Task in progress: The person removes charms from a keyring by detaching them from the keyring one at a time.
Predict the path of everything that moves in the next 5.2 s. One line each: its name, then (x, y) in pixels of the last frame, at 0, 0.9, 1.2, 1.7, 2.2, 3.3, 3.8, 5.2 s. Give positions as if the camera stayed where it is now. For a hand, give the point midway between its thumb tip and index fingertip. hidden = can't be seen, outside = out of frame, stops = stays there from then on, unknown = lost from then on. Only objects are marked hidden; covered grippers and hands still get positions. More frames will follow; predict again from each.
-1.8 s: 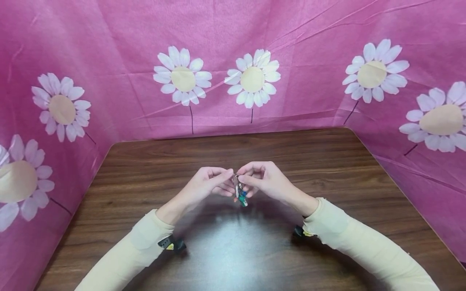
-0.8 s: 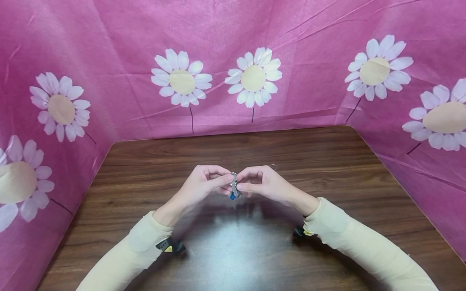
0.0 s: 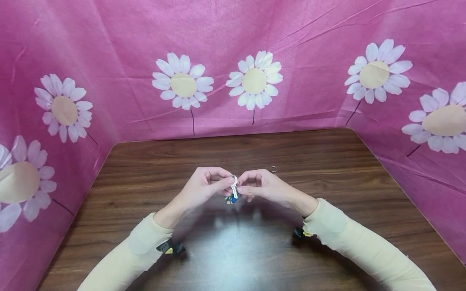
metal keyring with key and orange charm: (234, 184) (235, 186) (235, 186) (235, 187) (235, 191) (237, 197) (237, 190) (235, 191)
blue charm: (234, 200) (251, 197) (254, 200) hidden hidden (258, 204) (259, 197) (257, 199)
green and white charm: (229, 200) (240, 197) (239, 202) (241, 200) (238, 208) (236, 212) (236, 202) (235, 202)
left hand: (239, 183) (240, 186) (241, 186) (240, 186) (240, 192) (242, 197) (240, 188) (241, 186)
right hand: (241, 192) (248, 186) (245, 191) (244, 189) (245, 195) (244, 201) (245, 192) (244, 193)

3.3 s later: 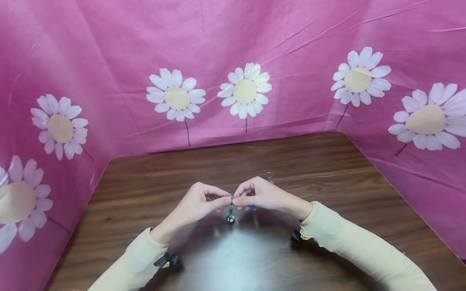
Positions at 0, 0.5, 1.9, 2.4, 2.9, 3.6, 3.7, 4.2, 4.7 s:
metal keyring with key and orange charm: (231, 201) (230, 195) (229, 196) (227, 195) (231, 197) (230, 199) (230, 200) (232, 197) (231, 191)
blue charm: (252, 208) (252, 200) (250, 203) (251, 202) (251, 200) (251, 203) (251, 204) (251, 199) (251, 196)
green and white charm: (230, 217) (230, 206) (229, 207) (229, 208) (232, 209) (234, 215) (235, 215) (237, 211) (233, 204)
left hand: (236, 201) (233, 193) (234, 190) (231, 189) (235, 198) (233, 201) (233, 202) (237, 198) (236, 193)
right hand: (238, 206) (239, 196) (238, 198) (239, 198) (239, 194) (237, 197) (237, 198) (239, 194) (239, 189)

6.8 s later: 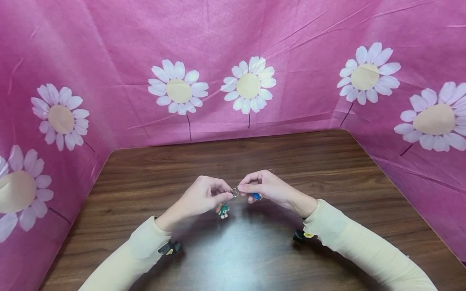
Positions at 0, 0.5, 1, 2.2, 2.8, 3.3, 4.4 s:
metal keyring with key and orange charm: (232, 194) (235, 203) (236, 203) (226, 205) (228, 207) (228, 208) (227, 179)
blue charm: (256, 196) (255, 194) (255, 193) (286, 180) (285, 179) (286, 177) (283, 176)
green and white charm: (224, 211) (231, 217) (231, 216) (223, 219) (225, 222) (223, 223) (230, 195)
left hand: (237, 199) (240, 208) (240, 209) (229, 210) (232, 214) (232, 214) (232, 182)
right hand: (242, 192) (241, 188) (245, 184) (288, 168) (290, 168) (289, 169) (281, 162)

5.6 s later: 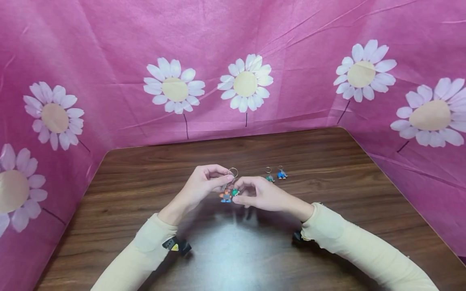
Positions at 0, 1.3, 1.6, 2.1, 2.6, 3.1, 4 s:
green and white charm: (236, 192) hidden (250, 195) (251, 191) (251, 183) (254, 191) (253, 190)
right hand: (238, 200) (241, 191) (242, 190) (241, 187) (242, 186) stops

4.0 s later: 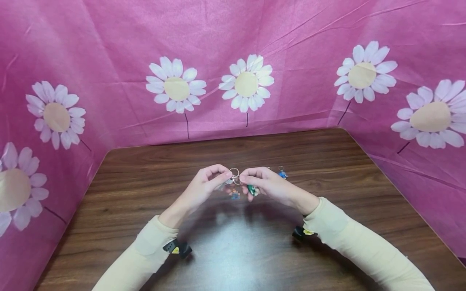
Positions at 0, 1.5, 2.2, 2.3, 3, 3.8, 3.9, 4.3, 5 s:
metal keyring with key and orange charm: (232, 178) (234, 181) (233, 186) (233, 187) (235, 190) (234, 195) (234, 197) (234, 195) (233, 192)
green and white charm: (253, 190) (260, 191) (258, 196) (259, 197) (260, 199) (259, 200) (259, 201) (257, 198) (256, 195)
left hand: (236, 178) (241, 188) (239, 190) (240, 193) (241, 194) (239, 198) (240, 202) (239, 196) (237, 194)
right hand: (244, 184) (250, 186) (246, 192) (246, 193) (246, 196) (245, 200) (245, 202) (243, 197) (242, 189)

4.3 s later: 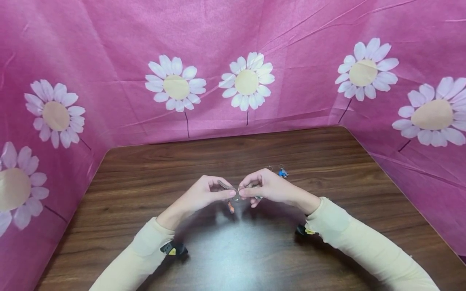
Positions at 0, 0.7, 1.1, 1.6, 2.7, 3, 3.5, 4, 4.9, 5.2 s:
metal keyring with key and orange charm: (234, 194) (233, 191) (232, 196) (232, 198) (236, 199) (236, 202) (230, 211) (217, 197) stops
green and white charm: (258, 197) (256, 194) (259, 199) (257, 198) (251, 194) (256, 191) (256, 183) (279, 175) (295, 175) (295, 173)
left hand: (240, 195) (237, 193) (236, 199) (238, 204) (243, 201) (240, 202) (236, 210) (223, 199) stops
right hand: (244, 196) (242, 187) (246, 197) (243, 194) (240, 186) (245, 182) (257, 172) (283, 157) (296, 160) (297, 161)

